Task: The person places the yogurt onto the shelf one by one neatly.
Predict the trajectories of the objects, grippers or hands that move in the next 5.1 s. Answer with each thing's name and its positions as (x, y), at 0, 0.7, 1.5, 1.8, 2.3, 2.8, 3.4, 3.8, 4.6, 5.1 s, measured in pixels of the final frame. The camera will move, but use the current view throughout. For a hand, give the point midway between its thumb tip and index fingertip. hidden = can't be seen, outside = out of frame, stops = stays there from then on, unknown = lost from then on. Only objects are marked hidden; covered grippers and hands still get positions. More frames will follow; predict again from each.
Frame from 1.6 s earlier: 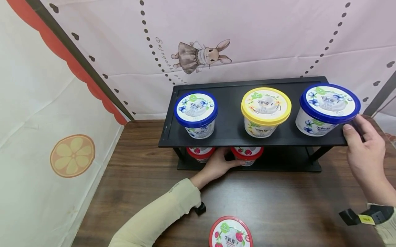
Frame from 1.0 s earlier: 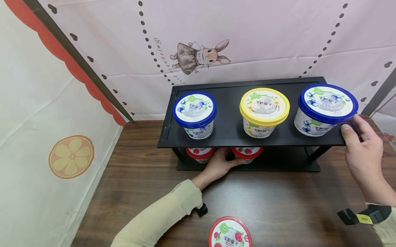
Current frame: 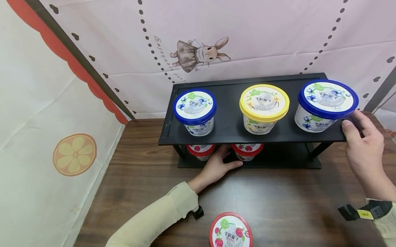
red-lidded strawberry yogurt cup: (231, 233) (231, 233) (231, 233) (231, 233) (231, 233) (231, 233) (234, 233) (237, 225) (240, 189) (251, 188)
left hand: (229, 150) (221, 157) (213, 168) (213, 183) (215, 216) (217, 222) (221, 227) (222, 218) (224, 184) (233, 183)

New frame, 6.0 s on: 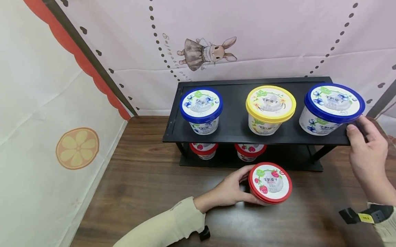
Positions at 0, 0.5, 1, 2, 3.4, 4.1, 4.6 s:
red-lidded strawberry yogurt cup: (270, 184) (278, 181) (284, 176) (297, 166) (303, 157) (305, 155) (302, 153)
left hand: (251, 180) (259, 178) (264, 173) (277, 165) (283, 153) (287, 148) (288, 145)

